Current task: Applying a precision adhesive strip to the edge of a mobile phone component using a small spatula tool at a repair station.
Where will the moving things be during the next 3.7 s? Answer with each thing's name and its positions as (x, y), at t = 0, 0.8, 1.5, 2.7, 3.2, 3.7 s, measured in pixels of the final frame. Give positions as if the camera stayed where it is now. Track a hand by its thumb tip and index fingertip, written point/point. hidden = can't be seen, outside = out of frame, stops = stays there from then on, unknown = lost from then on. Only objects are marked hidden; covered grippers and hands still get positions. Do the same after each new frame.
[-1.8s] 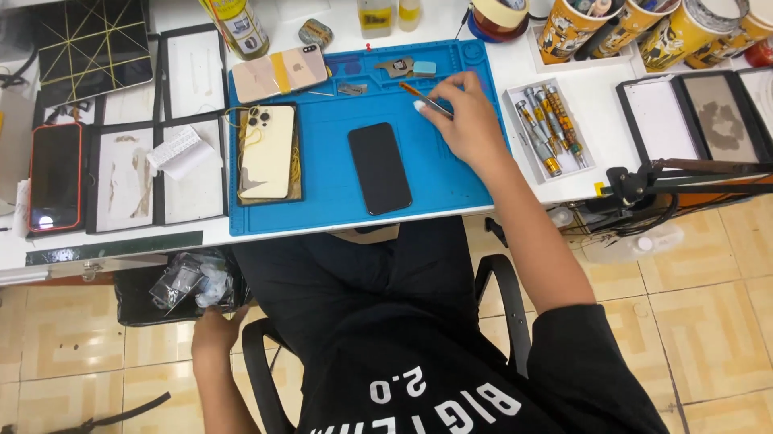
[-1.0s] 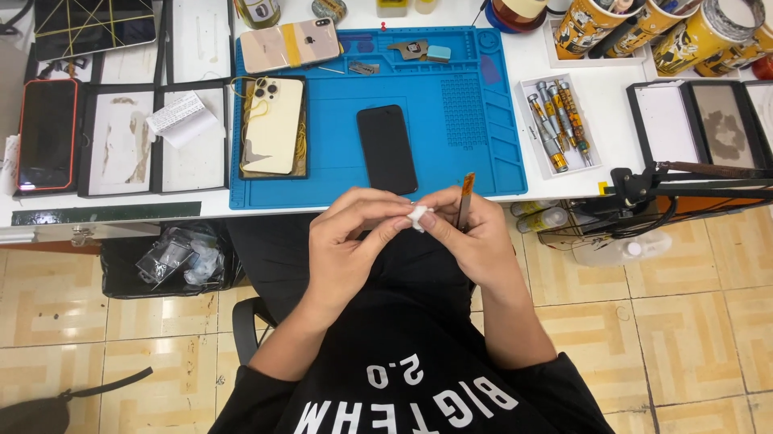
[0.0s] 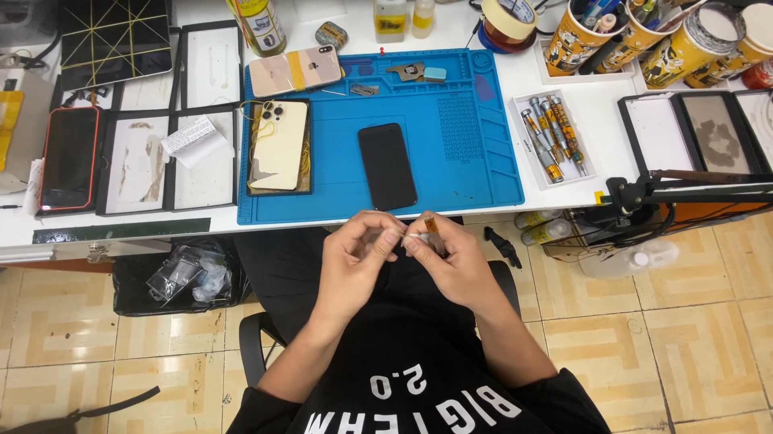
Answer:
metal tweezers with orange-taped end: (435, 236) (485, 69) (517, 132) (444, 249) (446, 260) (445, 260)
white cotton wad: (412, 239) (473, 90) (454, 96) stops
left hand: (395, 229)/(402, 231) (348, 211)/(340, 213) (344, 210)/(358, 229) (343, 242)/(343, 245) (366, 260)/(360, 256) (369, 261)/(358, 260)
right hand: (406, 239)/(405, 249) (473, 81)/(472, 86) (569, 109)/(516, 99) (425, 249)/(414, 247) (429, 261)/(417, 258) (419, 262)/(411, 259)

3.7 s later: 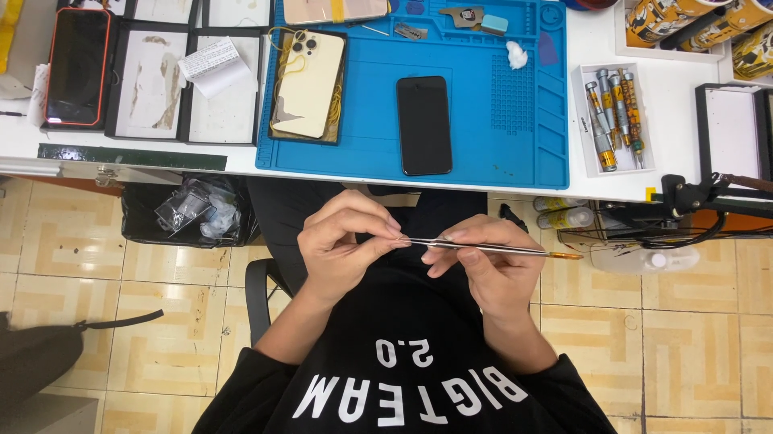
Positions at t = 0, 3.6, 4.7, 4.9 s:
metal tweezers with orange-taped end: (493, 247) hidden (570, 111) (568, 111)
left hand: (408, 236)/(397, 233) outside (400, 164)/(458, 153) (399, 157)/(464, 153)
right hand: (462, 245)/(453, 239) outside (560, 93)/(546, 90) (558, 95)/(544, 92)

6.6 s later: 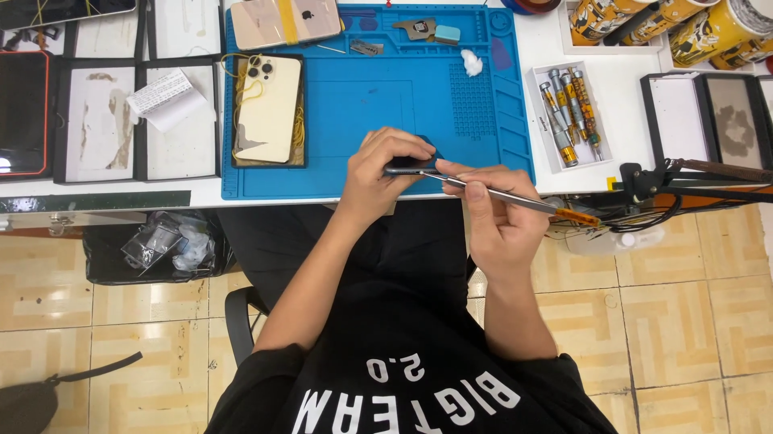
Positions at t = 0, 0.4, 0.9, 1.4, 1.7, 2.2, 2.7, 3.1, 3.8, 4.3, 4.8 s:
metal tweezers with orange-taped end: (510, 198) (492, 214) (511, 186) (508, 186) (494, 212) (496, 206) (503, 198) (498, 212) (497, 215) (492, 220) (487, 231)
right hand: (475, 179)/(464, 181) (450, 181)/(443, 186) (472, 169)/(461, 175) (469, 171)/(457, 170) (453, 181)/(445, 182) (454, 178)/(444, 183) (463, 178)/(450, 179) (461, 184)/(449, 185) (453, 186)/(444, 190) (454, 188)/(442, 192) (450, 193)/(438, 193)

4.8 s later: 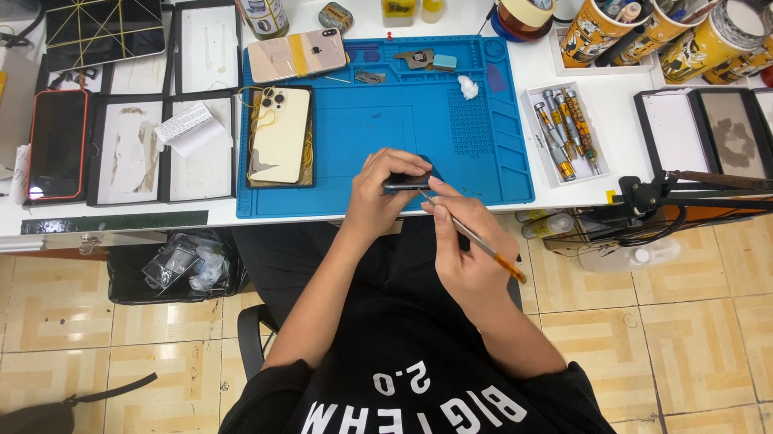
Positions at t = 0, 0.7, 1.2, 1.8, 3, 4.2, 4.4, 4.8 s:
metal tweezers with orange-taped end: (475, 237) (493, 215) (490, 219) (496, 208) (490, 213) (531, 200) (513, 207) (482, 216)
dark blue smartphone with black screen: (408, 178) (410, 181) (410, 181) (409, 181) (409, 182) (404, 164) (392, 176) (389, 176)
left hand: (430, 178)/(421, 174) (433, 181)/(424, 177) (436, 180)/(424, 175) (434, 180)/(423, 175) (434, 181)/(423, 175) (414, 150)/(421, 118) (420, 153)/(387, 161) (429, 164)/(377, 170)
right hand: (438, 203)/(428, 203) (457, 195)/(442, 200) (452, 196)/(440, 200) (457, 190)/(445, 195) (453, 193)/(442, 197) (509, 187)/(488, 190) (483, 191)/(466, 192) (446, 197)/(436, 192)

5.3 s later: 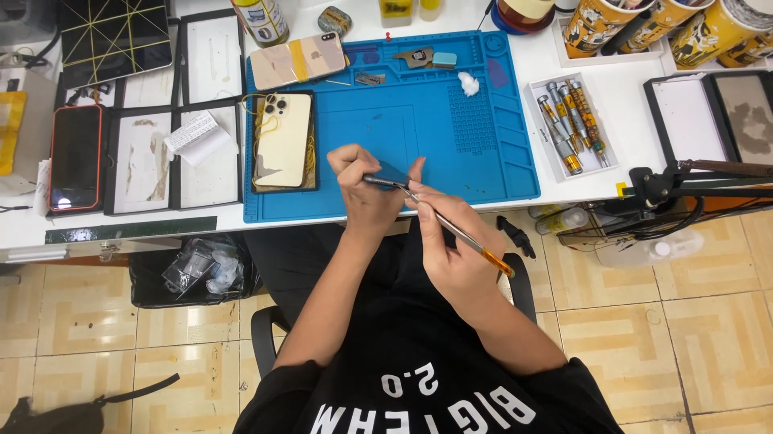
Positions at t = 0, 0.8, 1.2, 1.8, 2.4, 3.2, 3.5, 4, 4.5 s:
metal tweezers with orange-taped end: (459, 231) (476, 204) (467, 216) (480, 222) (476, 212) (474, 207) (461, 239) (466, 227) (463, 220)
left hand: (430, 168)/(378, 174) (426, 167)/(386, 181) (423, 163)/(387, 184) (428, 171)/(389, 186) (432, 173)/(387, 187) stops
right hand: (419, 203)/(414, 197) (441, 191)/(428, 192) (428, 196)/(418, 197) (441, 200)/(428, 202) (438, 194)/(427, 196) (437, 192)/(424, 194) (427, 205)/(417, 208) (430, 202)/(420, 205) (423, 200)/(413, 201)

